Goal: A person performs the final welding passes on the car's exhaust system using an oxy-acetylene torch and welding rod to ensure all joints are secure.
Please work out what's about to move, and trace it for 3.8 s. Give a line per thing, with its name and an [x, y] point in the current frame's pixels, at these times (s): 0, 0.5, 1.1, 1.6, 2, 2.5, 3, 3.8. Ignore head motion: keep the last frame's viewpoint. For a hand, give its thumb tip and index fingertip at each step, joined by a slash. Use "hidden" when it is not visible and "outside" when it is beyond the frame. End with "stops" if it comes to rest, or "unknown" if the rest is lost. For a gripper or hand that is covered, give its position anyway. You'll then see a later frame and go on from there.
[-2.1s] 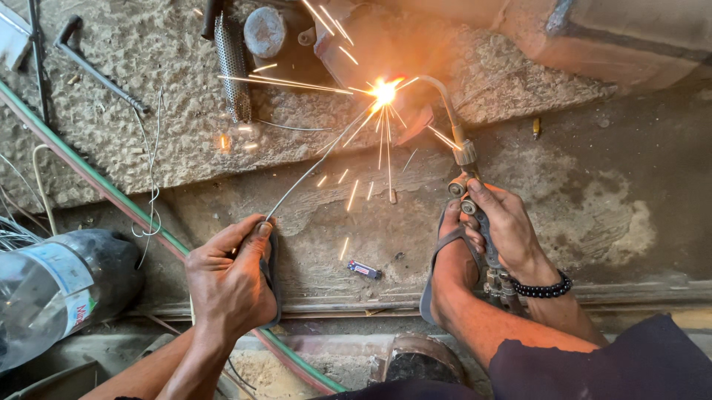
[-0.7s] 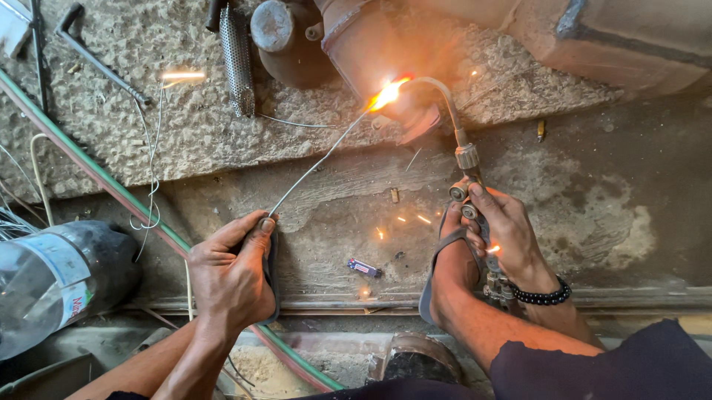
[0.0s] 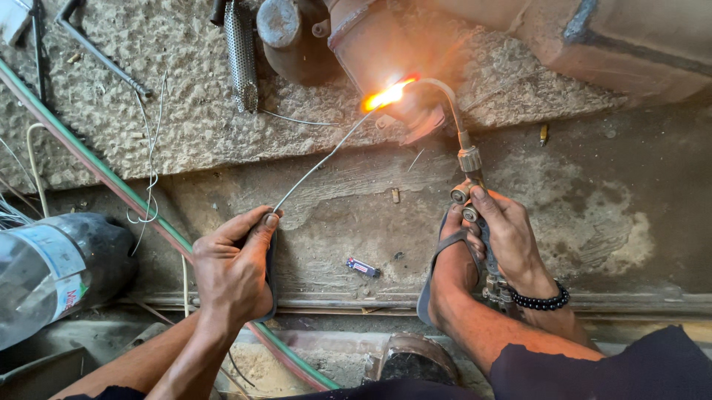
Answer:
right hand: [475, 189]/[470, 226] [474, 188]/[469, 223] [470, 189]/[466, 225] [468, 189]/[465, 227] [467, 189]/[464, 228] [464, 190]/[462, 228] stops

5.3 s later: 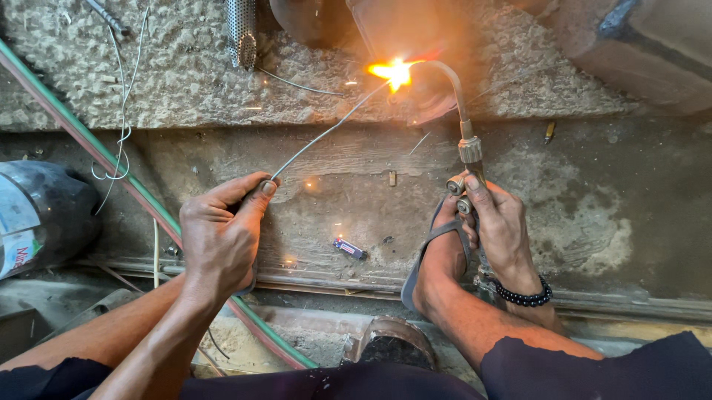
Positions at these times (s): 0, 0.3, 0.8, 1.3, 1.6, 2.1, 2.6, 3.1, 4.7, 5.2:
oxy-acetylene welding torch: [474, 167] [472, 167] [471, 168] [470, 168] [468, 168] [468, 169] [467, 169] [466, 167] [596, 164] [593, 159]
thin welding filler rod: [326, 131] [324, 133] [325, 134] [325, 133] [324, 132] [323, 133] [323, 133] [249, 114] [275, 173] [275, 173]
left hand: [273, 191]/[277, 186] [274, 192]/[277, 185] [274, 190]/[278, 185] [272, 192]/[276, 185] [271, 191]/[275, 184] [271, 191]/[276, 185] [272, 191]/[275, 184] [234, 187]/[244, 182] unknown
right hand: [471, 179]/[462, 222] [470, 181]/[459, 218] [469, 181]/[462, 221] [467, 179]/[461, 220] [465, 181]/[462, 222] [465, 181]/[462, 220] [463, 183]/[459, 221] [461, 180]/[460, 220] [596, 199]/[562, 200] [590, 197]/[558, 198]

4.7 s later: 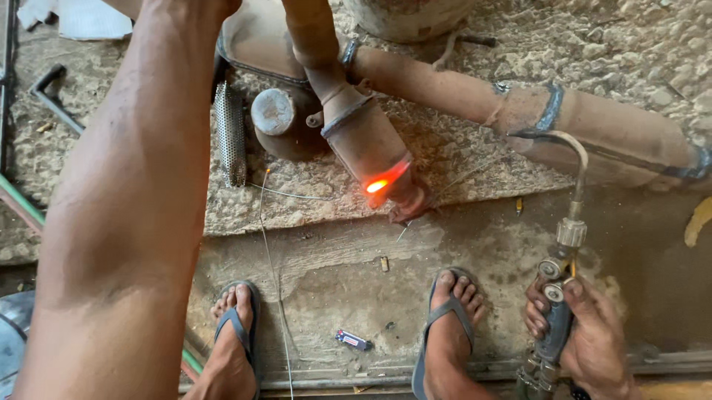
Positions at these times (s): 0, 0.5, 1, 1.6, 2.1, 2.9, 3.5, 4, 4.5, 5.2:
oxy-acetylene welding torch: [563, 256] [560, 251] [561, 256] [576, 254] [564, 260] [540, 263] [522, 239] stops
thin welding filler rod: [274, 283] [274, 283] [274, 283] [274, 283] [274, 283] [274, 283] [297, 321] [311, 190] [382, 172] [374, 180]
rusty car exhaust pipe assembly: hidden hidden [393, 124] [385, 135] [383, 136] [398, 126] stops
right hand: [571, 290]/[542, 288] [565, 288]/[538, 286] [571, 295]/[543, 284] [583, 291]/[561, 283] [539, 313]/[543, 282] [537, 270]/[522, 275] [533, 257]/[504, 278] [530, 254]/[516, 282] stops

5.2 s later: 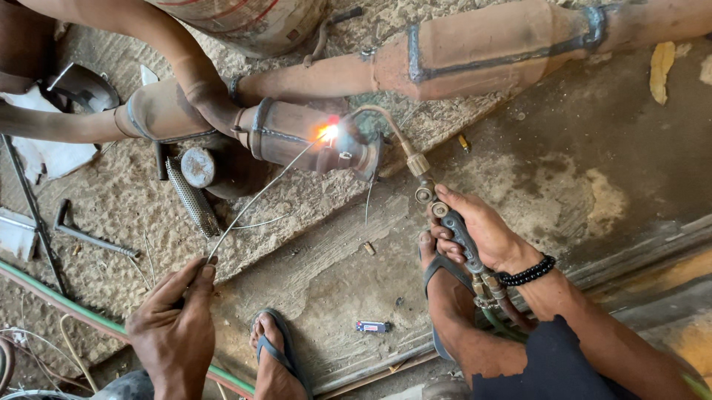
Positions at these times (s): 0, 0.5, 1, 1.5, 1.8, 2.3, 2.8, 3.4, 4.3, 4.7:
thin welding filler rod: [258, 194] [256, 197] [254, 200] [255, 201] stops

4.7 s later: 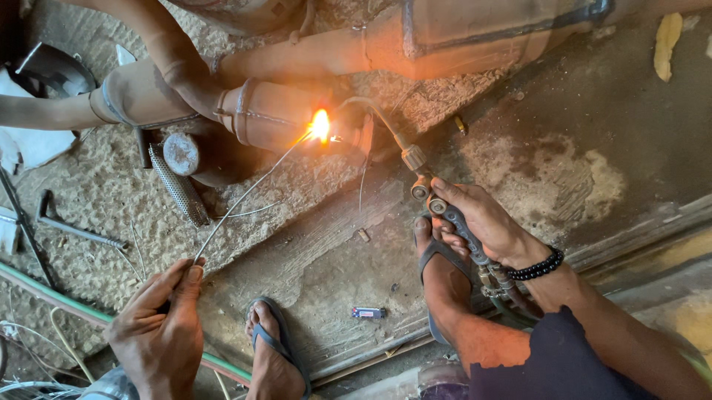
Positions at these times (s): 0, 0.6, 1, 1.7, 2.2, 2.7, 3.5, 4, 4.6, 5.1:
oxy-acetylene welding torch: [424, 177] [421, 173] [422, 174] [422, 179] [422, 180] [422, 180] [420, 181] [421, 179] [419, 179] [492, 148]
thin welding filler rod: [245, 194] [241, 197] [243, 195] [244, 197] [245, 197] [255, 204] [286, 240] [283, 233] [288, 230] [252, 253]
left hand: [200, 273]/[185, 260] [196, 273]/[185, 262] [200, 272]/[188, 259] [200, 273]/[187, 261] [201, 272]/[191, 261] [201, 285]/[190, 268] [245, 282]/[244, 278] [247, 273]/[241, 271] [249, 272]/[240, 267] [124, 182]/[120, 186]
right hand: [436, 186]/[439, 222] [434, 183]/[436, 217] [434, 184]/[439, 219] [434, 189]/[440, 220] [436, 191]/[420, 208] [435, 191]/[420, 209] [431, 193]/[430, 223] [433, 192]/[411, 199] [434, 192]/[410, 198] [502, 172]/[479, 183]

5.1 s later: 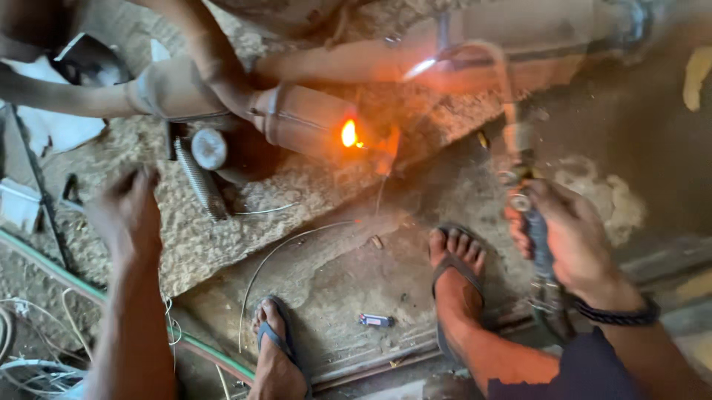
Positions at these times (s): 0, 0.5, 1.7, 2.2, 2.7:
oxy-acetylene welding torch: [523, 167] [548, 169] [538, 180] stops
rusty car exhaust pipe assembly: [306, 118] [305, 116] [290, 144] hidden hidden
left hand: [156, 173]/[150, 177] outside outside unknown
right hand: [533, 192]/[507, 201] [563, 199]/[531, 208] [552, 208]/[530, 219] [551, 210]/[540, 233] [550, 211]/[532, 219]

